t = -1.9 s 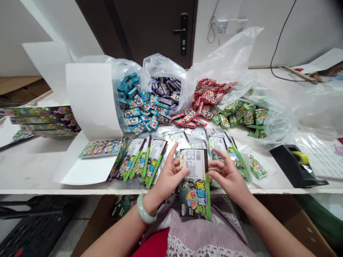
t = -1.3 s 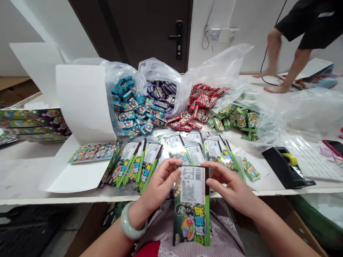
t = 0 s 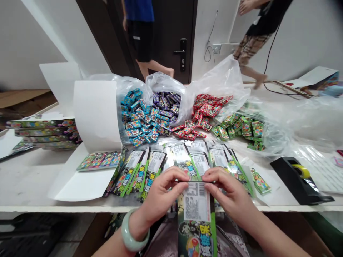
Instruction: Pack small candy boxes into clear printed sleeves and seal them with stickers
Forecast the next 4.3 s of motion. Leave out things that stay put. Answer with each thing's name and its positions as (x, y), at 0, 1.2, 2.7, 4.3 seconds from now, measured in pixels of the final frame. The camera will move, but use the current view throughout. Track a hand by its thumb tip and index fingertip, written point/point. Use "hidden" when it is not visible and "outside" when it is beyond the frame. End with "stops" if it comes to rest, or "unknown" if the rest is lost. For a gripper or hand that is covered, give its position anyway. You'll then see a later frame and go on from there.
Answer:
black and green printed sleeve: (197, 220) (203, 195) (198, 216) hidden
left hand: (187, 184)/(189, 183) (191, 173)/(191, 171) (195, 178)/(196, 178) unknown
right hand: (206, 185)/(204, 184) (256, 160)/(254, 161) (197, 173)/(202, 180) (235, 128)/(235, 123)

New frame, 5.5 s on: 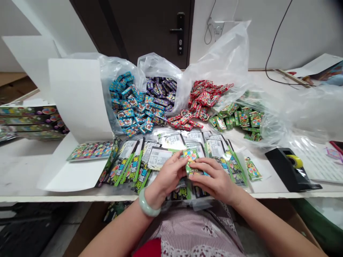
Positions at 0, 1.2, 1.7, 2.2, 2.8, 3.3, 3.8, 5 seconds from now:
black and green printed sleeve: (167, 161) (179, 162) (173, 160) (161, 152) (157, 155) (159, 163) (164, 165) (160, 162)
small green candy box: (191, 161) (204, 165) hidden hidden hidden hidden hidden hidden
small red candy box: hidden hidden hidden (194, 120) (205, 134) (203, 157) (201, 153) (180, 158)
left hand: (190, 157)/(190, 154) (174, 176)/(180, 148) (173, 177)/(175, 147) (160, 166)/(157, 137) (156, 168)/(154, 141) (156, 174)/(156, 148) (156, 170)/(156, 151) (158, 174)/(160, 149)
right hand: (201, 180)/(191, 176) (208, 176)/(198, 156) (196, 176)/(190, 149) (194, 122)/(194, 119) (209, 136)/(203, 129) (198, 163)/(204, 148) (207, 167)/(202, 142) (184, 170)/(178, 152)

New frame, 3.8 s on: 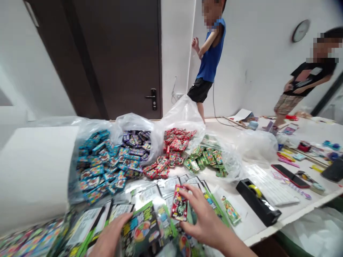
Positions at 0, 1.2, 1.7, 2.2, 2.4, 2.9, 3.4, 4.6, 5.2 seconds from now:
black and green printed sleeve: (141, 232) (136, 228) (110, 227) (95, 231) (99, 231) (129, 229) (130, 231) (126, 234) (104, 236)
small red candy box: (180, 203) (159, 216) hidden hidden hidden hidden hidden hidden hidden
small purple candy box: hidden hidden (143, 160) (141, 153) (149, 166) (178, 211) (177, 207) (155, 217) hidden
left hand: (130, 246)/(132, 213) (133, 251)/(137, 210) outside/(105, 212) outside/(86, 220) (92, 256)/(93, 218) (123, 255)/(125, 215) outside/(129, 214) outside/(127, 217) outside/(101, 219)
right hand: (188, 219)/(179, 190) (164, 232)/(157, 208) (143, 158)/(141, 156) (139, 151)/(141, 155) (147, 169)/(147, 168) (171, 191)/(166, 187) (183, 219)/(171, 194) (158, 243)/(146, 206) (130, 176)/(130, 167)

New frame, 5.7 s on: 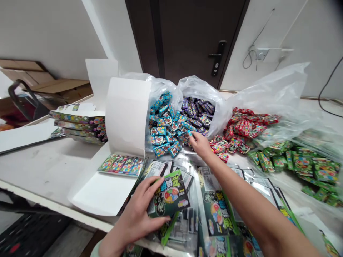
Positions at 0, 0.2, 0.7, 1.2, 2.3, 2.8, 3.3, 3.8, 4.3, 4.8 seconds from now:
black and green printed sleeve: (169, 195) (168, 196) (186, 203) (192, 210) (241, 256) outside outside outside outside outside
small blue candy box: (189, 136) (205, 150) (231, 187) (233, 204) (252, 220) (241, 220) (246, 238) (250, 249) (250, 256) hidden
left hand: (164, 213)/(164, 180) (162, 210)/(162, 179) (181, 222)/(186, 189) (187, 229)/(192, 194) (232, 245)/(220, 204) outside/(226, 215) (232, 229)/(228, 209) (245, 240)/(241, 244) outside (231, 236)/(237, 240)
right hand: (188, 137)/(185, 137) (210, 141)/(204, 146) (238, 194)/(241, 192) (238, 223)/(224, 189) (264, 239)/(266, 209) (268, 252)/(266, 229) (266, 246)/(258, 224) (260, 250)/(263, 252) outside outside/(277, 242)

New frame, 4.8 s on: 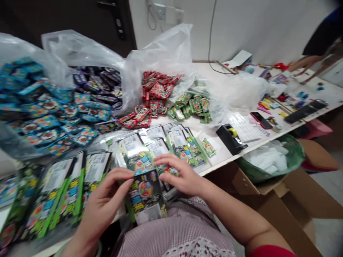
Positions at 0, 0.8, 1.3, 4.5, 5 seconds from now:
black and green printed sleeve: (147, 198) (147, 195) (147, 196) outside hidden
right hand: (164, 171)/(158, 162) (205, 133)/(204, 134) (208, 131)/(207, 132) (163, 182)/(162, 183) (223, 152)/(220, 150)

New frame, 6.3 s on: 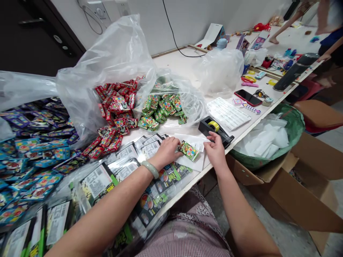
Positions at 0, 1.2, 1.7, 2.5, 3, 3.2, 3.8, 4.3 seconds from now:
white sticker sheet: (192, 151) (191, 138) (188, 138) (189, 138) (188, 133) stops
left hand: (182, 153)/(181, 147) (176, 135)/(174, 134) (177, 134)/(174, 133) (177, 136)/(177, 134) (179, 130)/(177, 129) (179, 129)/(177, 133) (180, 133)/(180, 130) (182, 134)/(180, 133)
right hand: (205, 142)/(208, 133) (206, 143)/(212, 134) (200, 140)/(202, 135) (200, 141)/(200, 137) (199, 131)/(198, 133) (200, 131)/(200, 136) (191, 134)/(196, 136) (192, 135)/(197, 137)

